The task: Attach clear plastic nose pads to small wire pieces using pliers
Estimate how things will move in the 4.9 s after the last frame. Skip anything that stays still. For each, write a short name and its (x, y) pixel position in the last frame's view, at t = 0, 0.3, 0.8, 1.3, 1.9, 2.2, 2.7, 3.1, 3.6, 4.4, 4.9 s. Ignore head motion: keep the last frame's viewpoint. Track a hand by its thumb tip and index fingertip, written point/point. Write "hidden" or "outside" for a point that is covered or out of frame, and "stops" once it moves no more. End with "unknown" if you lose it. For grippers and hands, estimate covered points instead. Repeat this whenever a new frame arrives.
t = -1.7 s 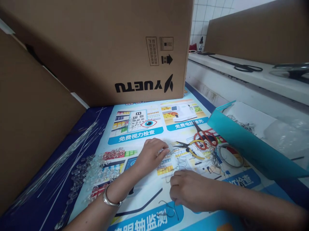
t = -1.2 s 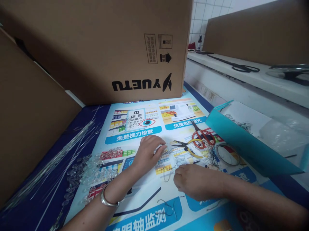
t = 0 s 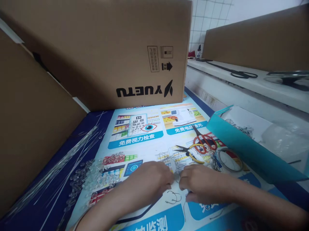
yellow-handled pliers: (190, 151) (190, 151) (190, 151) (190, 151) (190, 151) (190, 151) (190, 151) (190, 152) (201, 142) (189, 161) (188, 158)
small bent wire piece: (173, 198) (173, 198) (175, 194) (178, 177) (180, 166) (178, 166) (179, 168) (175, 158) (173, 154) (170, 152) (178, 161)
left hand: (170, 182)/(168, 188) (170, 186)/(169, 194) (168, 187)/(168, 194) (167, 170)/(170, 173) (176, 166)/(177, 168) (175, 162)/(178, 158) (175, 166)/(175, 171) (171, 155)/(171, 159) (171, 152)/(168, 159) (165, 150)/(166, 153) (172, 156)/(175, 162)
right hand: (189, 202)/(187, 193) (190, 205)/(188, 195) (189, 209)/(190, 203) (185, 186)/(188, 188) (184, 165)/(185, 171) (181, 166)/(185, 171) (182, 170)/(187, 174) (197, 150)/(193, 152) (200, 145)/(193, 141) (186, 163)/(186, 168) (185, 157)/(180, 167)

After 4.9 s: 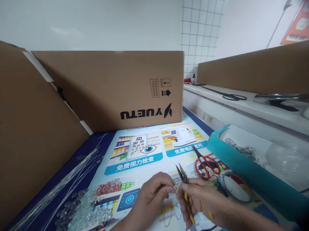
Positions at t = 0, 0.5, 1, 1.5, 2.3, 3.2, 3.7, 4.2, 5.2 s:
yellow-handled pliers: (187, 185) (189, 187) (192, 185) (189, 190) (191, 185) (183, 197) (183, 199) (183, 199) (181, 205)
small bent wire piece: (175, 191) (180, 196) (180, 192) (177, 192) (178, 190) (167, 180) (169, 181) (170, 179) (166, 177)
left hand: (170, 184)/(173, 192) (177, 198)/(180, 205) (181, 189)/(179, 193) (174, 191)/(175, 200) (176, 187)/(175, 195) (164, 180)/(163, 187) (167, 181)/(166, 188) (168, 180)/(169, 185) (163, 177)/(162, 183)
right hand: (183, 184)/(179, 197) (182, 189)/(183, 197) (182, 187)/(183, 196) (180, 191)/(181, 202) (182, 188)/(183, 197) (178, 197)/(179, 213) (180, 196)/(179, 215) (178, 195)/(178, 214) (177, 206)/(182, 222)

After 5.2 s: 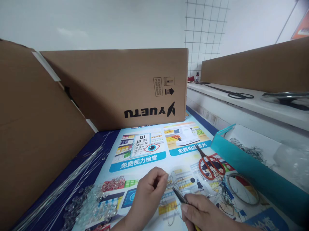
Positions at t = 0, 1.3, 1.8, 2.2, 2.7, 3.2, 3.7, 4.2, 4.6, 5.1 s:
yellow-handled pliers: (186, 205) (186, 206) (186, 206) (186, 204) (186, 204) (186, 202) (186, 200) (187, 197) (186, 200) (186, 201)
small bent wire piece: (169, 176) (171, 183) (172, 184) (171, 182) stops
left hand: (167, 176)/(166, 182) (169, 180)/(169, 188) (169, 181)/(168, 189) (169, 179)/(168, 187) (169, 179)/(169, 186) (169, 178)/(169, 185) (169, 179)/(170, 183) (167, 181)/(168, 180) (167, 182)/(168, 180) (168, 184)/(170, 182)
right hand: (181, 206)/(187, 222) (182, 210)/(190, 217) (183, 209)/(189, 215) (183, 207)/(190, 218) (183, 207)/(190, 214) (184, 206)/(187, 208) (185, 204)/(186, 204) (186, 200)/(186, 199) (183, 202)/(192, 213) (183, 204)/(190, 216)

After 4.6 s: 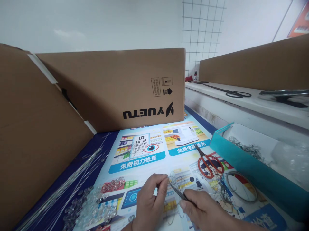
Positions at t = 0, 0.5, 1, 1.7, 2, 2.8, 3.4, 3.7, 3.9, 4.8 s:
yellow-handled pliers: (185, 199) (185, 200) (185, 201) (184, 202) (184, 201) (184, 202) (184, 205) (181, 216) (184, 205) (184, 203)
right hand: (182, 201)/(191, 211) (182, 203)/(189, 215) (181, 204)/(188, 215) (180, 205)/(187, 217) (180, 204)/(187, 216) (181, 204)/(186, 216) (181, 207)/(185, 223) (181, 217)/(191, 226) (182, 208)/(187, 223) (179, 206)/(185, 219)

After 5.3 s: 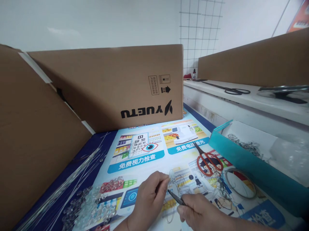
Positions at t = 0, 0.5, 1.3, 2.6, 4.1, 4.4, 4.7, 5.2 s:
yellow-handled pliers: (183, 204) (182, 203) (183, 202) (185, 195) (186, 195) (186, 195) (188, 189) (191, 173)
right hand: (180, 210)/(186, 220) (180, 205)/(184, 220) (180, 207)/(183, 220) (180, 197)/(187, 214) (179, 199)/(186, 211) (180, 200)/(188, 211) (184, 190)/(192, 197) (189, 174)/(190, 171)

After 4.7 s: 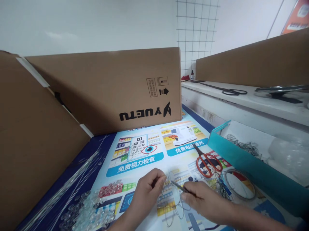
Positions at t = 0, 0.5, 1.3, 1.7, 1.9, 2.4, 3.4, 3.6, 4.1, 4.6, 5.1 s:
yellow-handled pliers: (186, 191) (190, 175) (198, 166) stops
small bent wire piece: (167, 178) (171, 180) (172, 184) (168, 181) (168, 180) (169, 182) (167, 179) (166, 179) (168, 178) (168, 181) (168, 181)
left hand: (165, 177)/(165, 184) (168, 179)/(170, 184) (170, 183)/(171, 186) (168, 183)/(166, 182) (167, 183)/(165, 184) (170, 185)/(165, 188) (164, 182)/(168, 187) (163, 182)/(166, 189) (163, 181)/(165, 188) stops
right hand: (183, 192)/(191, 200) (188, 176)/(190, 172) (174, 187)/(173, 188) (171, 180)/(168, 184) (171, 179)/(168, 183) (172, 182)/(169, 186) (173, 176)/(168, 180) (171, 178)/(168, 181) (173, 177)/(169, 179) (172, 180)/(169, 185) (173, 180)/(171, 186)

